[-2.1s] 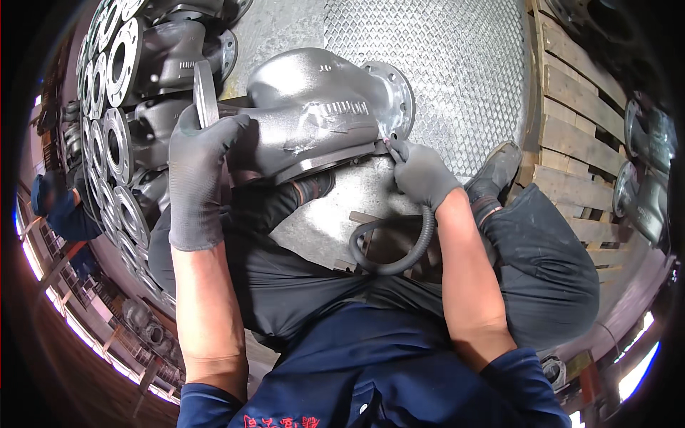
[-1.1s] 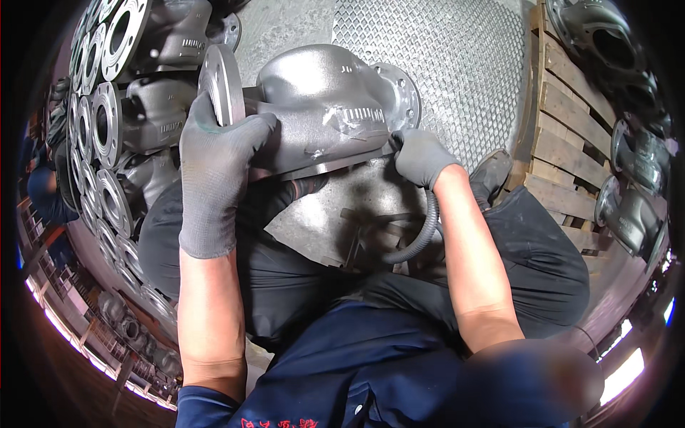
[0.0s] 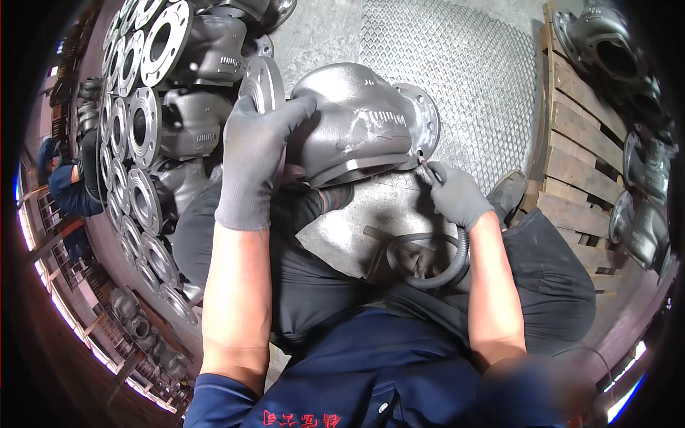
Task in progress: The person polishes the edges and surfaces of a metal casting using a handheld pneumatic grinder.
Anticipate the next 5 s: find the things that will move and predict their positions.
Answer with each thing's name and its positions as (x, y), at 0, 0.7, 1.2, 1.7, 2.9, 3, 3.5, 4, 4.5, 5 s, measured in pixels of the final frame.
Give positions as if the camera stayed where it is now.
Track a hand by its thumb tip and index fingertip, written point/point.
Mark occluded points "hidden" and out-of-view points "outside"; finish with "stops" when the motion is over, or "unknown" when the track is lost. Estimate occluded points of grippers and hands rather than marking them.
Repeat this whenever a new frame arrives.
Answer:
flanged metal valve casting: (342, 124) (338, 118) (352, 108) (401, 95) outside outside outside outside outside outside
pneumatic grinder with hose: (431, 175) (467, 176) (525, 181) (566, 197) (514, 182) (515, 183) (492, 175) (490, 179) (479, 180) (477, 182)
left hand: (305, 100)/(287, 100) (278, 51)/(272, 59) (330, 49)/(308, 57) (462, 138)/(463, 83) outside outside outside outside outside outside
right hand: (436, 186)/(427, 173) (466, 191)/(469, 159) (514, 210)/(525, 163) (548, 226)/(564, 183) (509, 210)/(519, 171) (508, 209)/(519, 170) (490, 199)/(497, 163) (488, 200)/(492, 165) (478, 203)/(482, 165) (479, 198)/(489, 162)

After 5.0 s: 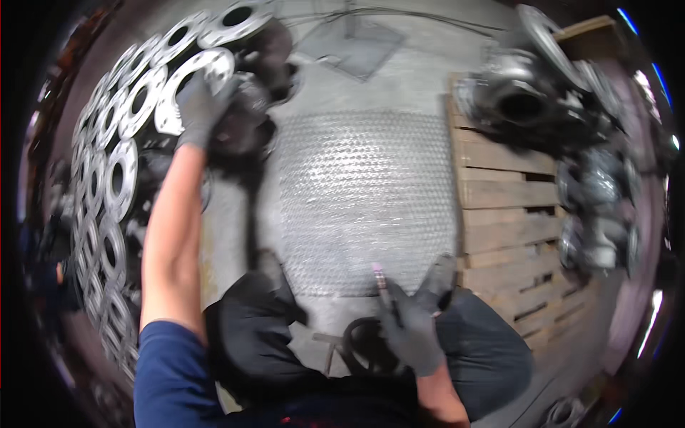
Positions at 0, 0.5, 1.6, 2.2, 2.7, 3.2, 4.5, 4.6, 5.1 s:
flanged metal valve casting: (597, 244) (597, 244) (601, 246) (547, 240) (353, 267) (345, 227) (375, 238) (377, 237) (379, 216)
pneumatic grinder with hose: (385, 294) (587, 316) (585, 317) (591, 338) (578, 337) (494, 267) (449, 252) (446, 241) (457, 210)
left hand: (240, 81)/(207, 75) (543, 192)/(568, 140) (613, 258)/(621, 255) (567, 252)/(578, 249) (354, 308)/(367, 292) (365, 264)/(358, 249) (382, 242)/(370, 242) (385, 242)/(375, 244) (386, 180)/(383, 191)
right hand: (391, 305)/(392, 275) (576, 341)/(574, 298) (587, 325)/(582, 299) (587, 348)/(587, 319) (572, 352)/(570, 317) (490, 286)/(482, 258) (471, 257)/(445, 236) (468, 256)/(441, 235) (477, 221)/(448, 202)

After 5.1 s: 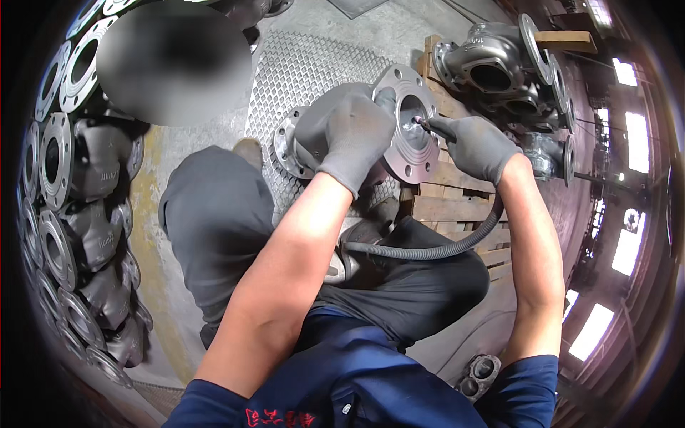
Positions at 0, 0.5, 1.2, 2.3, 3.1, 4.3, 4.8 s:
flanged metal valve casting: (351, 131) (361, 117) (370, 114) (361, 143) (341, 167) (283, 148) (270, 148)
pneumatic grinder with hose: (437, 129) (440, 110) (432, 105) (433, 145) (414, 138) (403, 123) (359, 175)
left hand: (387, 91)/(371, 103) (406, 65)/(387, 79) (409, 59)/(385, 80) (308, 107)/(310, 116) (285, 163)/(297, 172) (280, 176)/(248, 131) (235, 180)/(220, 139)
right hand: (454, 141)/(429, 123) (450, 118)/(432, 109) (438, 114)/(426, 103) (431, 159)/(433, 140) (396, 152)/(396, 159) (396, 142)/(385, 131) (364, 189)/(357, 169)

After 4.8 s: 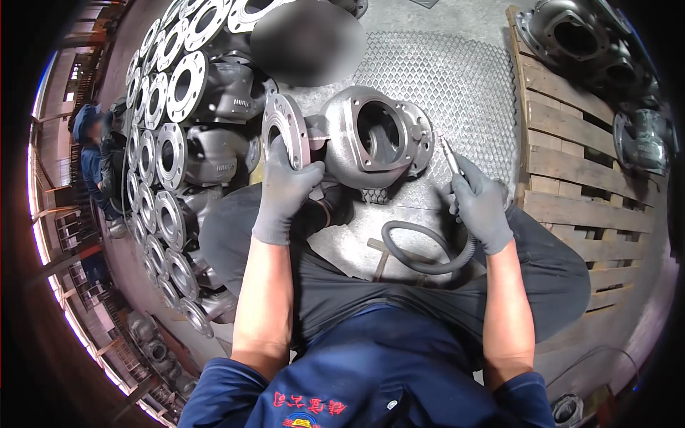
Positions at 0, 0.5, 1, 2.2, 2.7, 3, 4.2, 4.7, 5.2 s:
flanged metal valve casting: (353, 137) (346, 139) (347, 137) (360, 133) (360, 130) (360, 129) (351, 160) (343, 157) (342, 155)
pneumatic grinder with hose: (453, 163) (387, 162) (352, 167) (440, 161) (436, 156) (448, 158) (462, 165) (423, 173) (416, 175)
left hand: (320, 166)/(308, 132) (312, 173)/(299, 146) (324, 170)/(306, 144) (310, 171)/(297, 136) (312, 163)/(301, 130) (312, 160)/(302, 130) (313, 158)/(304, 138) (286, 129)/(286, 133) (287, 126)/(288, 135)
right hand: (457, 177)/(452, 156) (400, 188)/(392, 157) (366, 183)/(355, 148) (446, 170)/(440, 151) (440, 165)/(434, 147) (450, 164)/(446, 145) (463, 174)/(462, 155) (430, 185)/(424, 164) (415, 182)/(417, 160)

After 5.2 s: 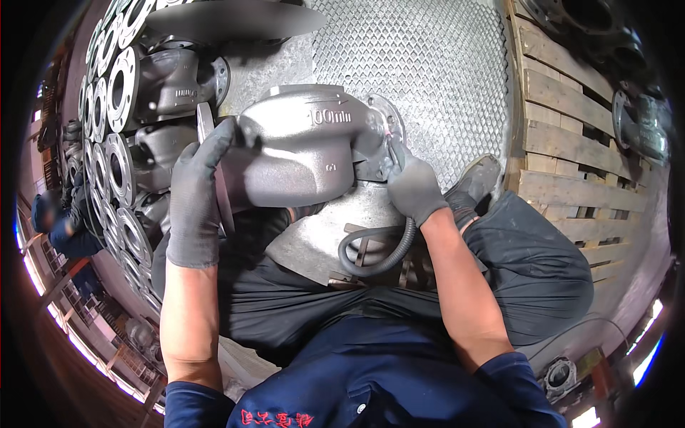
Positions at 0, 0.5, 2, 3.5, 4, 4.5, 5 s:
flanged metal valve casting: (300, 146) (303, 145) (299, 143) (299, 124) (305, 142) (296, 147) (295, 111)
pneumatic grinder with hose: (394, 154) (392, 148) (380, 151) (434, 131) (436, 142) (399, 140) (408, 135)
left hand: (224, 124)/(232, 129) (225, 125)/(239, 125) (209, 125)/(222, 120) (267, 191)/(223, 123) (248, 178)/(233, 149) (234, 183)/(226, 161) (221, 100)/(223, 94)
right hand: (393, 164)/(393, 136) (391, 161)/(393, 137) (376, 167)/(382, 134) (431, 148)/(431, 116) (433, 160)/(432, 130) (404, 151)/(399, 121) (409, 153)/(404, 125)

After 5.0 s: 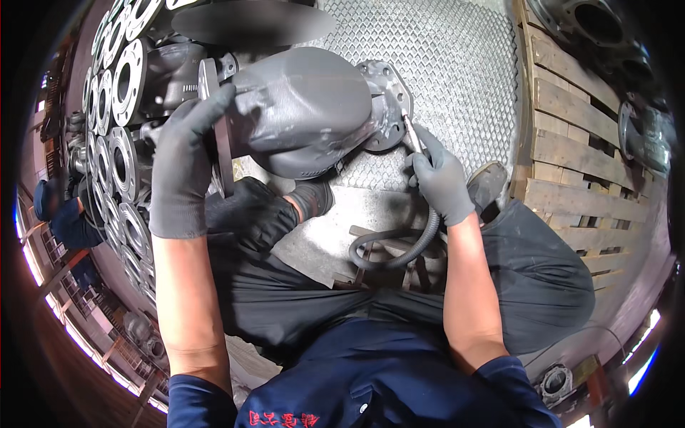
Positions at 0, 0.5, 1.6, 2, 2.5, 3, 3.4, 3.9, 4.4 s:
flanged metal valve casting: (303, 112) (301, 102) (304, 96) (303, 97) (301, 97) (303, 95) (305, 95) (299, 96) (290, 98)
pneumatic grinder with hose: (414, 139) (406, 131) (392, 125) (387, 126) (382, 127) (386, 121) (385, 121) (394, 123) (390, 107)
left hand: (227, 99)/(227, 93) (254, 102)/(228, 88) (242, 85)/(233, 78) (240, 82)/(231, 77) (235, 80)/(219, 69) (235, 81)/(224, 75) (232, 71)/(228, 74) (230, 68)/(227, 79) (203, 73)/(208, 77)
right hand: (415, 158)/(411, 129) (411, 147)/(405, 124) (392, 141)/(393, 115) (386, 142)/(389, 115) (381, 144)/(386, 114) (386, 137)/(387, 106) (388, 138)/(386, 111) (398, 138)/(396, 111) (398, 118)/(386, 97)

